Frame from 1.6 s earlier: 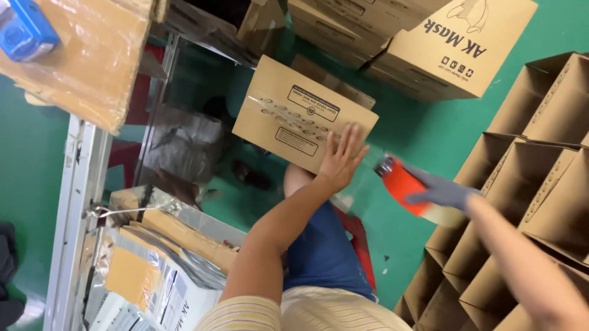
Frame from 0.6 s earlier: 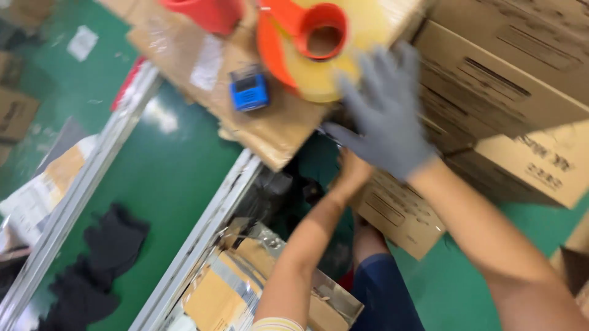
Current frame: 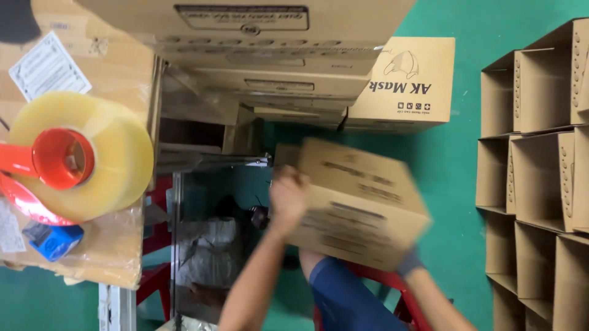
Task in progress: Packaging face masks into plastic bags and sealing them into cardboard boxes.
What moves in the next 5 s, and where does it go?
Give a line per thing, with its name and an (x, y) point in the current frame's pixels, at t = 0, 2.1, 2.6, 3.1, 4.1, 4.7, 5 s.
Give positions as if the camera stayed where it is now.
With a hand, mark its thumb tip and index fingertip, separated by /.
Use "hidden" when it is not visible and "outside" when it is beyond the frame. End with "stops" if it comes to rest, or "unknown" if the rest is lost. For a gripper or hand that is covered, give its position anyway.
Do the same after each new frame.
sealed cardboard box: (354, 204) outside outside hidden hidden hidden hidden
open cardboard box: hidden hidden hidden (391, 145) (320, 162) hidden hidden
stack of black masks: hidden hidden hidden (10, 203) outside outside outside

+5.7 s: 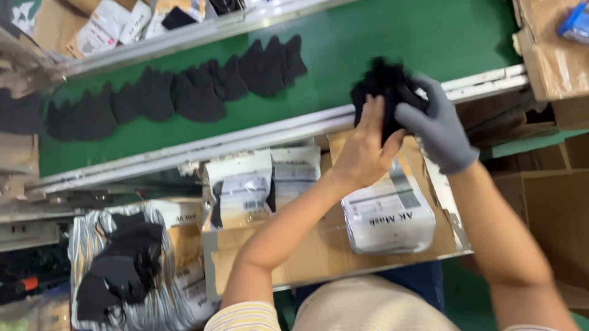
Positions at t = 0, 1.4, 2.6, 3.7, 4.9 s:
stack of black masks: (388, 94) (393, 173) (409, 200) (361, 238) hidden
stack of black masks: (388, 94) (388, 177) (406, 206) (356, 241) hidden
AK Mask plastic bag: (385, 198) (385, 198) (355, 165) (355, 245) (255, 188)
left hand: (390, 129)/(369, 93) (378, 221)/(377, 201) (390, 187)/(391, 171) (397, 248)/(399, 244) (236, 114)/(204, 85)
right hand: (404, 115)/(415, 85) (398, 183)/(380, 159) (404, 195)/(402, 184) (382, 241)/(380, 233) unknown

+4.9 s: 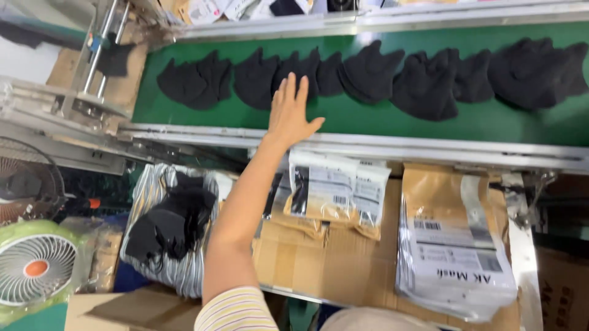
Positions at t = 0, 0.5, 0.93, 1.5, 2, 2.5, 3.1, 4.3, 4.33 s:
stack of black masks: (534, 74) (534, 70) (581, 74) (447, 91) (472, 135) (471, 224) (449, 221) (492, 297) (489, 296)
AK Mask plastic bag: (453, 239) (453, 239) (453, 239) (453, 239) (453, 239) (453, 239) (453, 239) (425, 216) (428, 212)
left hand: (321, 114)/(302, 78) (303, 96)/(304, 76) (325, 94)/(327, 75) (378, 119)/(381, 82) (404, 121)/(403, 87) (439, 242)/(439, 160) (430, 234)/(446, 182) (441, 256)/(448, 248) (444, 248)/(451, 238)

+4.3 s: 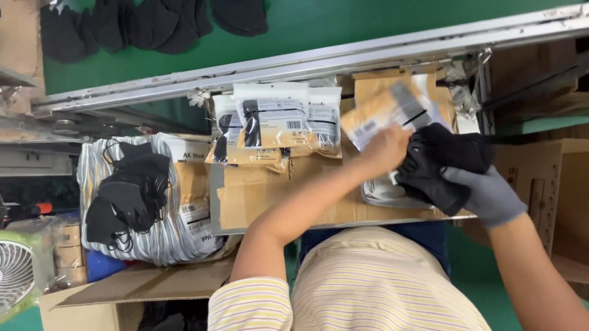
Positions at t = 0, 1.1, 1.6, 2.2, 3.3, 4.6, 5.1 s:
open cardboard box: (548, 193) (548, 193) (548, 193) (548, 193) (548, 193) (548, 193) outside
blue stamp: hidden hidden hidden hidden hidden outside (535, 227)
stack of black masks: (446, 165) (431, 164) hidden hidden hidden hidden hidden
AK Mask plastic bag: (224, 133) (224, 133) (224, 133) hidden (385, 43) (564, 182) (579, 171)
AK Mask plastic bag: (325, 121) (325, 121) (325, 121) (317, 112) (384, 43) (563, 182) (579, 171)
AK Mask plastic bag: (271, 116) (271, 116) (271, 116) (284, 119) (396, 43) (566, 182) (579, 171)
AK Mask plastic bag: (387, 118) (391, 157) (355, 174) (229, 113) (353, 95) (561, 183) (579, 171)
left hand: (406, 149)/(411, 138) (428, 189)/(433, 157) (375, 162)/(374, 155) (171, 69)/(169, 91) unknown
right hand: (450, 172)/(445, 141) (417, 198)/(411, 184) (376, 176)/(379, 156) (302, 153)/(296, 134) (421, 125)/(430, 99) outside (530, 229)/(532, 223)

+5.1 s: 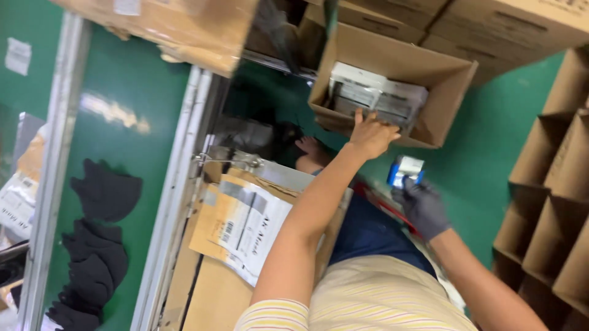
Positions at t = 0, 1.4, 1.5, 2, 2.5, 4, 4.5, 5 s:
open cardboard box: (391, 87) (402, 143) stops
blue stamp: (406, 173) hidden hidden hidden hidden (203, 94) (203, 94) hidden
stack of black masks: (106, 190) (106, 190) (106, 190) (108, 223) (139, 258) (255, 256) (266, 247) (304, 304)
AK Mask plastic bag: (244, 225) (244, 225) (244, 225) (244, 225) (244, 225) (244, 225) (277, 227) (267, 253)
left hand: (392, 137)/(396, 130) outside outside (124, 323)/(94, 322) (134, 295)/(107, 291) (272, 279)/(230, 284) (308, 245)/(307, 239) (285, 263)/(285, 258)

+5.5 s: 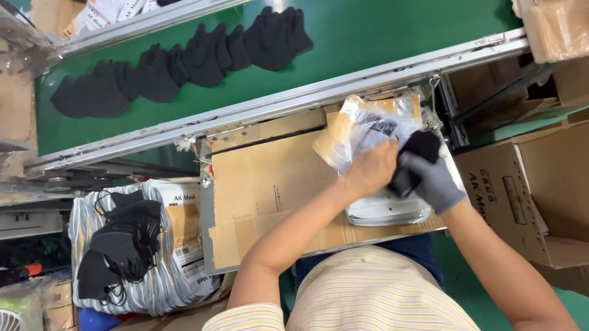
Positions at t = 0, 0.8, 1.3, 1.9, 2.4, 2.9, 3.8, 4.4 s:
stack of black masks: (414, 161) (393, 181) hidden hidden hidden hidden hidden hidden
stack of black masks: hidden hidden hidden (357, 22) (357, 22) (357, 22) (364, 44) (373, 140)
AK Mask plastic bag: (359, 138) (355, 189) (344, 213) (246, 168) (248, 181) stops
left hand: (388, 158)/(393, 138) (402, 196)/(396, 168) (375, 184)/(367, 177) (266, 180)/(245, 161) (194, 108)/(160, 74) (244, 73)/(219, 43) (293, 63)/(292, 27) (369, 169)/(355, 101)
right hand: (402, 163)/(400, 151) (408, 208)/(397, 197) unknown

